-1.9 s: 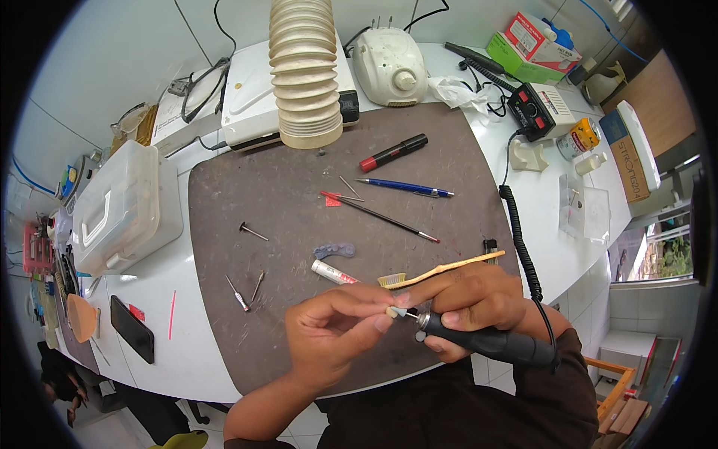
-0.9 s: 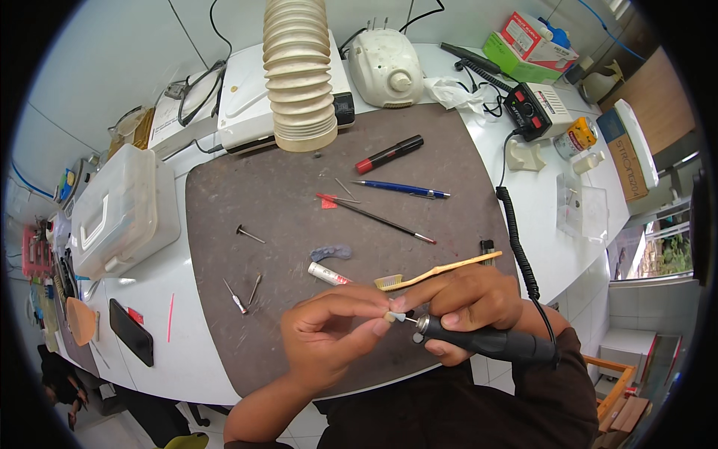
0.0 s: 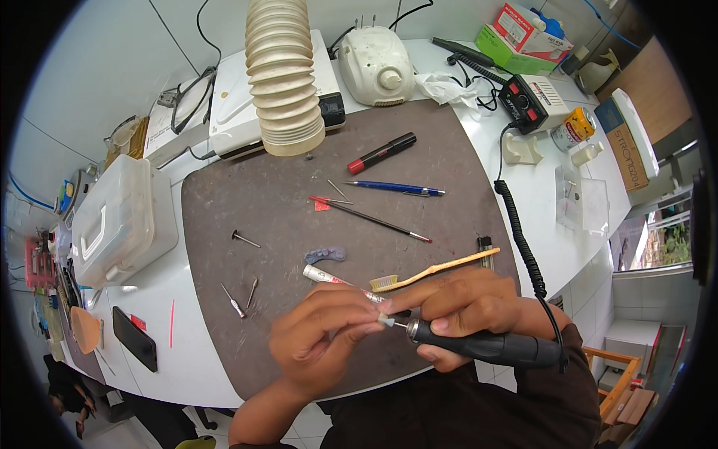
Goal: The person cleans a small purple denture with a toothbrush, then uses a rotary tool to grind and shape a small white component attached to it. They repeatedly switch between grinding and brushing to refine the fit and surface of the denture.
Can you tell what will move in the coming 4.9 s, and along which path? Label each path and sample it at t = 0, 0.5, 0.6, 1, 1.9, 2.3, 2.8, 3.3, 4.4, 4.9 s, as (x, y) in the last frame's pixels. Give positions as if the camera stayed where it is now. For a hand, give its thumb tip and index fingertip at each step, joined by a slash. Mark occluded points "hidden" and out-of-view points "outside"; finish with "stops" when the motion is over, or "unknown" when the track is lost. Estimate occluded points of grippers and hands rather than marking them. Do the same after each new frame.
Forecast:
right hand: (414, 347)/(441, 326) (413, 345)/(437, 323) (411, 341)/(435, 319) (411, 342)/(435, 320) (410, 341)/(434, 322) (414, 338)/(432, 318) (414, 338)/(434, 317) (415, 337)/(435, 311) (415, 338)/(429, 315) (420, 346)/(438, 314)

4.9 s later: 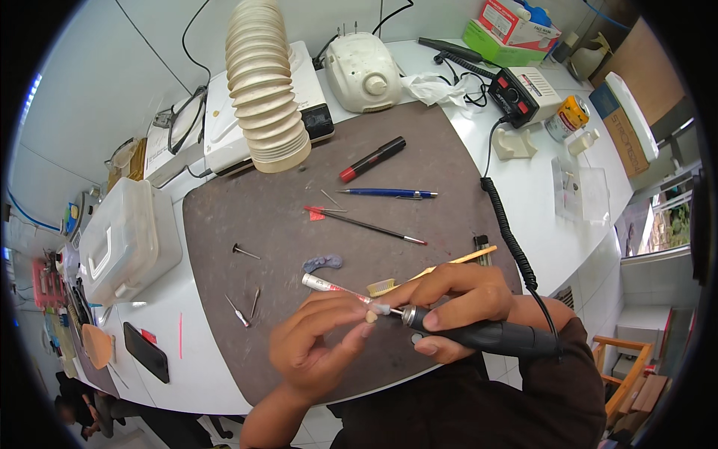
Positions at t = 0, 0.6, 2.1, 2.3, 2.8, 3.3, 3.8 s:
black rotary handpiece: (481, 335) (466, 297) (447, 301) (439, 308) (463, 286) (456, 306) (443, 309)
small white tooth crown: (371, 317) (371, 322) (377, 281) (372, 286) (386, 287) (383, 299) hidden
small purple denture model: (323, 262) (323, 262) (329, 265) (351, 281) (371, 289) (368, 301) (366, 299)
left hand: (372, 325)/(360, 312) (368, 328)/(358, 331) (317, 273)/(310, 264) (344, 289)/(336, 281) (356, 309)/(353, 312) (373, 316)/(357, 300) (369, 305)/(374, 280)
right hand: (413, 349)/(426, 318) (390, 328)/(398, 305) (386, 290)/(396, 284) (394, 290)/(387, 287) (389, 296)/(406, 273) (395, 310)/(395, 294) (388, 311)/(380, 296)

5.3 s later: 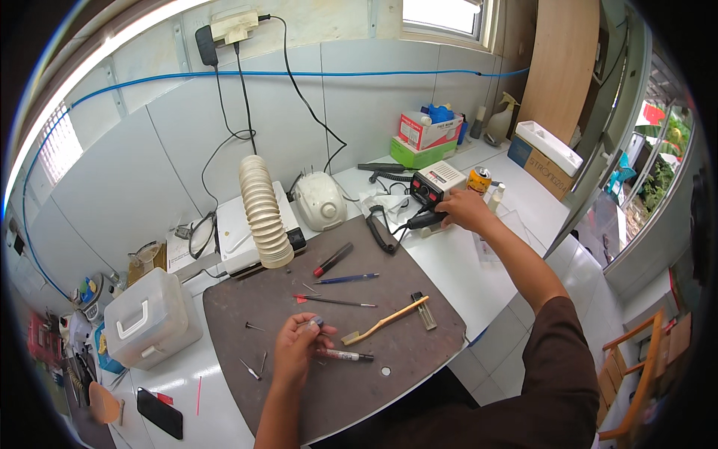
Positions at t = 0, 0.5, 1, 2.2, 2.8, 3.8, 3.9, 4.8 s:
small white tooth crown: hidden hidden hidden hidden hidden (310, 354) (313, 353) (333, 355)
small purple denture model: (315, 323) (307, 311) (310, 313) (298, 352) (307, 342) (305, 352) (307, 352) (325, 356)
yellow toothbrush: (386, 320) (386, 320) (386, 320) (336, 321) (339, 317) (354, 293) (357, 301) (366, 294)
left hand: (314, 324)/(315, 316) (315, 319)/(311, 299) (313, 323)/(307, 301) (307, 351)/(301, 333) (304, 351)/(298, 334) (309, 358)/(297, 344) (313, 357)/(299, 345) (336, 366)/(319, 351)
right hand: (445, 228)/(441, 212) (421, 195)/(422, 181) (408, 203)/(404, 194) (353, 316)/(345, 312) (356, 311)/(352, 304) (364, 289)/(358, 274) (360, 299)/(352, 280) (345, 352)/(337, 337)

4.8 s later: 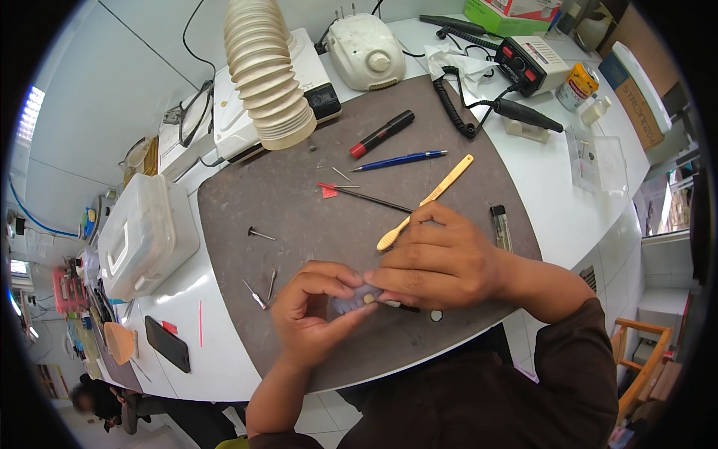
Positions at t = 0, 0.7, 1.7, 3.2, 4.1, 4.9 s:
small white tooth crown: (368, 299) (370, 282) (368, 294) hidden hidden (374, 292)
small purple denture model: (356, 299) (370, 288) (373, 300) (359, 292) (363, 292) (371, 295)
left hand: (370, 310)/(347, 290) (377, 308)/(343, 273) (388, 320)/(334, 290) (380, 304)/(348, 286) (384, 307)/(355, 282) (380, 319)/(368, 270)
right hand: (386, 294)/(378, 276) (385, 278)/(367, 267) (383, 285)/(366, 282) (377, 295)/(376, 286) (380, 295)/(378, 289) (384, 290)/(375, 283)

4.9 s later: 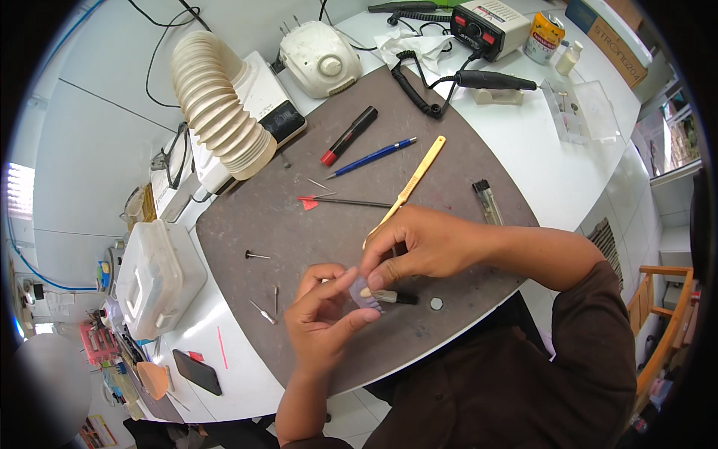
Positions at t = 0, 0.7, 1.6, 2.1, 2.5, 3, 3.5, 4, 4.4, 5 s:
small white tooth crown: (366, 292) (362, 301) (344, 287) (336, 280) hidden hidden hidden (334, 285) (337, 299) (343, 322)
small purple denture model: (363, 295) (369, 305) (354, 293) (344, 280) (334, 295) (341, 286) (357, 291) (344, 285) (346, 336) (344, 332)
yellow toothbrush: (405, 194) (405, 194) (399, 202) (376, 225) (373, 246) (376, 242) (372, 266) (360, 263) (386, 262) (391, 245)
left hand: (377, 317)/(356, 272) (393, 319)/(340, 302) (380, 301)/(348, 287) (360, 288)/(334, 273) (364, 290)/(339, 277) (358, 288)/(334, 280) (363, 298)/(324, 277) (342, 297)/(323, 251) (321, 325)/(358, 280) (323, 322)/(358, 286)
right hand: (373, 289)/(367, 283) (368, 296)/(367, 293) (401, 208)/(398, 190) (403, 219)/(396, 210) (401, 234)/(399, 235) (399, 234)/(399, 231) (381, 291)/(383, 265) (369, 294)/(382, 290) (384, 287)/(398, 269) (387, 264)/(404, 246)

